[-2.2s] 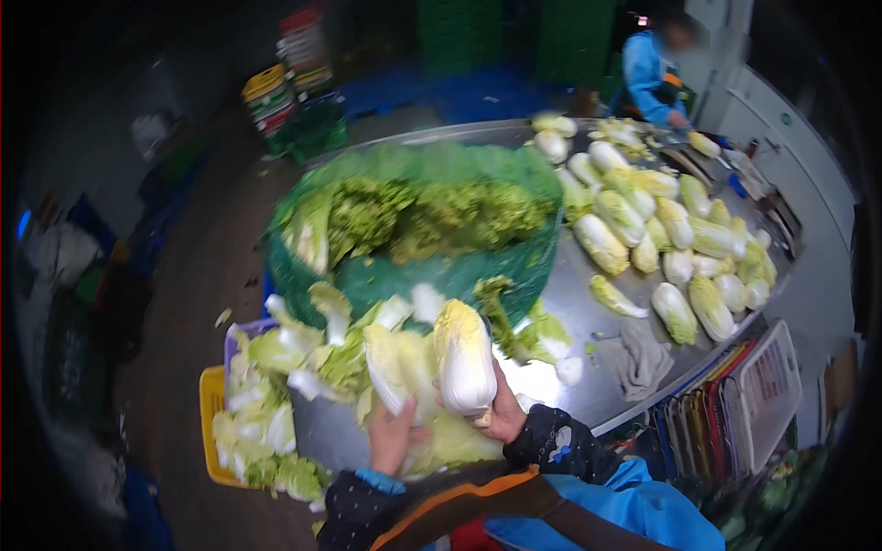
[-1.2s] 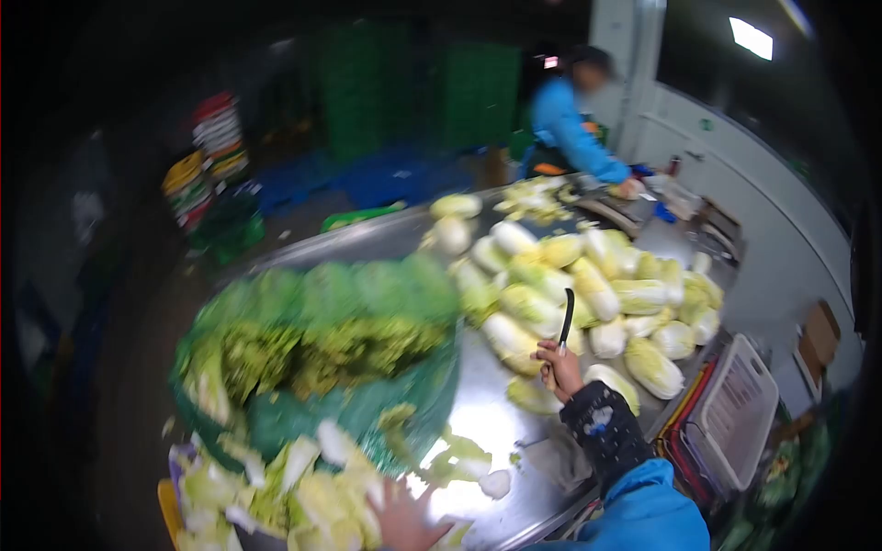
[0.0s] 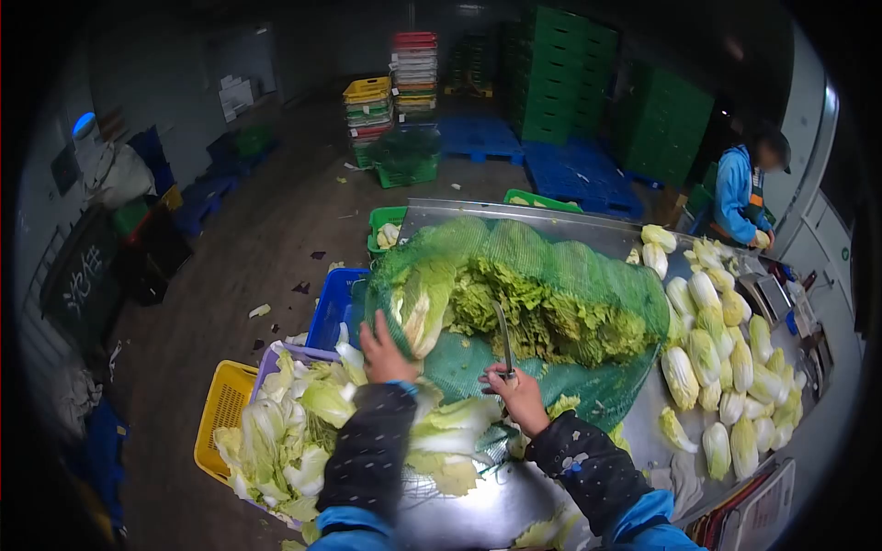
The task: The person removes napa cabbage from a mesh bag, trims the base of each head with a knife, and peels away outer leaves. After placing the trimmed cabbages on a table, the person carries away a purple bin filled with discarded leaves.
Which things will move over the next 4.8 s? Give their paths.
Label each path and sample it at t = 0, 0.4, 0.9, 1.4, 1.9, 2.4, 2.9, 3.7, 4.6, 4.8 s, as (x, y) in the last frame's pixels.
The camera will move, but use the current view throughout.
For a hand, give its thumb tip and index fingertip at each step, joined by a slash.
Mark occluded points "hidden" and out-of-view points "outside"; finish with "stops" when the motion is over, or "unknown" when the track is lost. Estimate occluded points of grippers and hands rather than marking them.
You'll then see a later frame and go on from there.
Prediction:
large leafy napa cabbage: (425, 303) (415, 308) (477, 349) (522, 495) (529, 507) (515, 520) (507, 508) (513, 512) (468, 456) (428, 458)
curved knife with wooden handle: (503, 344) (451, 294) (541, 338) (621, 397) (648, 400) (535, 495) hidden hidden (523, 493) (555, 488)
cabbage stump with green leaves: hidden hidden hidden hidden (582, 432) (594, 468) stops
left hand: (407, 360)/(367, 316) (369, 337)/(373, 328) (442, 424)/(434, 385) (526, 510)/(524, 452) (510, 530)/(495, 478) (482, 542)/(468, 505) (487, 542)/(482, 498) (490, 541)/(483, 502) (456, 471)/(438, 430) (415, 465)/(414, 456)
right hand: (489, 381)/(490, 372) (428, 314)/(433, 319) (512, 380)/(508, 369) (590, 430)/(589, 432) (617, 439)/(637, 417) (545, 527)/(560, 505) (552, 476)/(562, 460) (538, 526)/(540, 515) (536, 524)/(540, 513) (556, 519)/(559, 516)

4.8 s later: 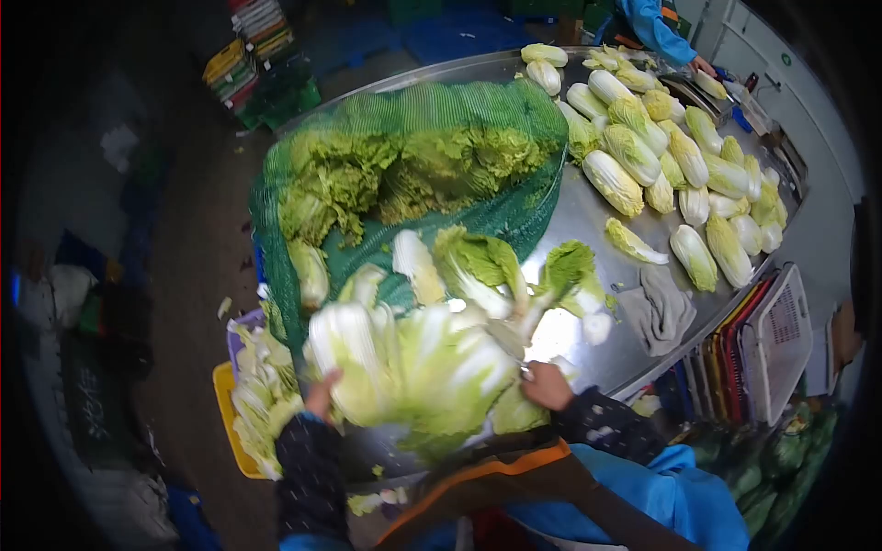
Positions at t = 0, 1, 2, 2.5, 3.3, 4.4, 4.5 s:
large leafy napa cabbage: (351, 358) (421, 443) (398, 436) (389, 424) (361, 393) (413, 383) (407, 377)
curved knife with wooden handle: (507, 344) (423, 387) (449, 342) (408, 388) (444, 344) hidden hidden
left hand: (341, 371)/(348, 361) (382, 423)/(381, 407) (388, 470)/(348, 406) (398, 420)/(355, 407) (408, 433)/(333, 394) (421, 447)/(421, 436) (466, 468)/(464, 465)
right hand: (523, 380)/(526, 375) (435, 446)/(418, 412) (429, 407)/(419, 387) (430, 418)/(417, 420) (419, 427)/(408, 368) (453, 416)/(429, 387) (475, 401)/(447, 374)

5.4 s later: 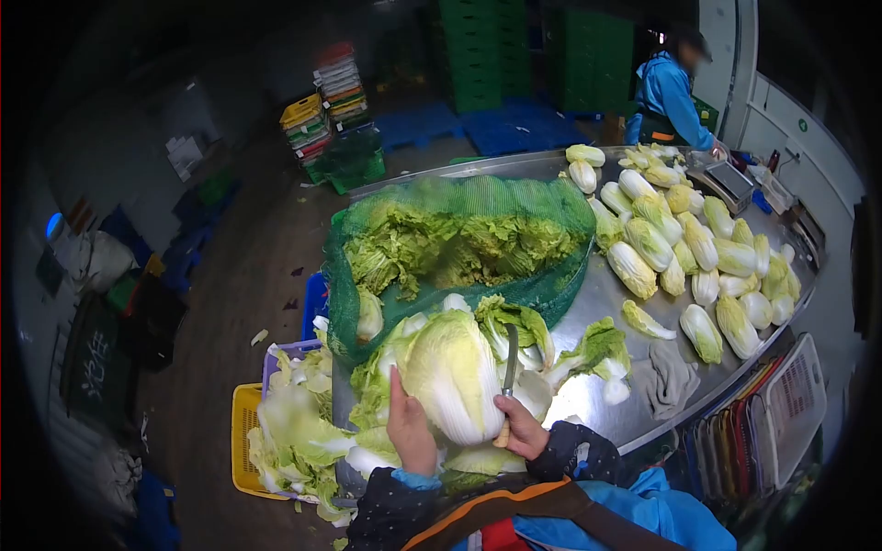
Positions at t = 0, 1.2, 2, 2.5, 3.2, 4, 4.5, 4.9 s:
large leafy napa cabbage: (453, 376) (464, 371) (465, 380) (481, 391) (459, 376) (468, 392) (460, 394) (482, 389)
curved knife with wooden handle: (510, 372) (510, 368) (516, 359) (516, 363) (516, 369) (508, 378) (518, 379) (538, 381)
left hand: (415, 390)/(391, 377) (470, 396)/(446, 375) (444, 408)/(458, 398) (454, 424)/(451, 417) (469, 414)/(426, 389) (446, 363)/(432, 342) (418, 379)/(406, 378) (463, 459)/(459, 454)
right hand: (493, 399)/(473, 390) (483, 404)/(481, 380) (498, 415)/(483, 385) (506, 411)/(473, 399) (480, 419)/(484, 384) (476, 428)/(496, 386) (485, 426)/(496, 392) (513, 408)/(479, 405)

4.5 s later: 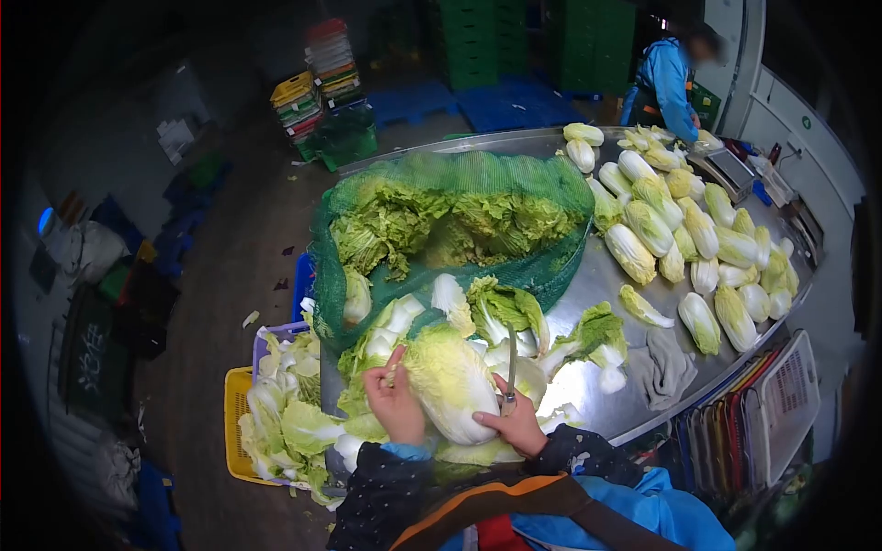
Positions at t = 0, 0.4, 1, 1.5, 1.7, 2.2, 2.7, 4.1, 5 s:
large leafy napa cabbage: (451, 383) (474, 377) (440, 430) (463, 442) (456, 440) (456, 445) (421, 438) hidden hidden
curved knife with wooden handle: (511, 368) (533, 372) (573, 378) (620, 326) (534, 336) (545, 351) (600, 326) hidden (431, 381)
cabbage stump with green leaves: (557, 355) (557, 355) (557, 355) (557, 355) (557, 355) (557, 355) (557, 355) (557, 355) (381, 372)
pile of loose cabbage leaves: (383, 361) (383, 361) (383, 361) (383, 361) (383, 361) (383, 361) (383, 361) (383, 361) (332, 409)
left hand: (406, 368)/(393, 368) (454, 449)/(450, 444) (460, 457)/(425, 418) (461, 458)/(435, 429) (458, 457)/(431, 430) (450, 458)/(430, 435) (439, 455)/(408, 428) unknown
right hand: (476, 417)/(488, 380) (506, 398)/(470, 394) (514, 437)/(510, 387) (530, 402)/(534, 391) (513, 393)/(521, 357) (534, 386)/(530, 362) (530, 384)/(527, 369) unknown

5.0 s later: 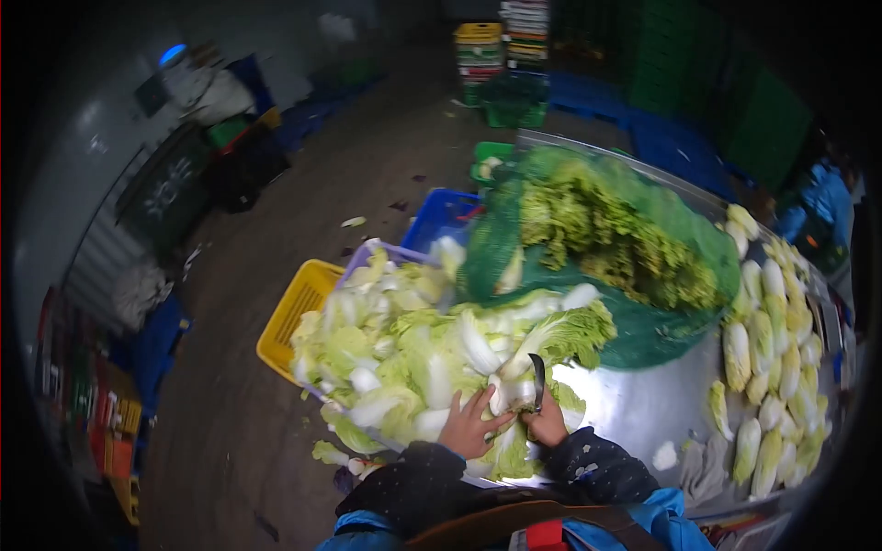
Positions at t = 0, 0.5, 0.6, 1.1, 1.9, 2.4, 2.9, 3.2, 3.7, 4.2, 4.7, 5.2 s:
curved knife with wooden handle: (539, 382) (387, 288) (379, 289) (441, 321) (580, 384) stops
purple bin of leaves: (375, 337) (375, 337) (375, 337) (375, 337) (375, 337) (375, 337) (375, 337) (375, 337) (375, 337) (382, 313) (383, 285) (310, 248)
cabbage stump with green leaves: (531, 361) (387, 273) (364, 253) (363, 268) (375, 277) (375, 277) (375, 277) (375, 277) (375, 277) (375, 277) (381, 284) hidden
pile of loose cabbage leaves: (448, 369) (366, 320) (366, 325) (382, 336) (381, 334) (381, 334) (381, 334) (381, 334) (381, 334) (381, 334) (386, 341) (329, 289)
left hand: (491, 439)/(511, 412) (358, 337)/(335, 304) (356, 340)/(333, 306) (373, 352)/(348, 330) (385, 528)/(378, 518) (342, 529)/(347, 529) (256, 478)/(255, 474) (248, 451)/(251, 455) (237, 342)/(240, 343) (377, 234)/(374, 241) (428, 273)/(430, 273) unknown
right hand: (521, 412)/(528, 378) (389, 315)/(385, 287) (379, 310)/(377, 285) (371, 308)/(368, 291) (570, 411)/(588, 388) (340, 433)/(334, 422) (355, 446)/(360, 445) (354, 445)/(358, 447) (357, 436)/(353, 436) (366, 428)/(362, 425) (328, 454)/(319, 451) unknown

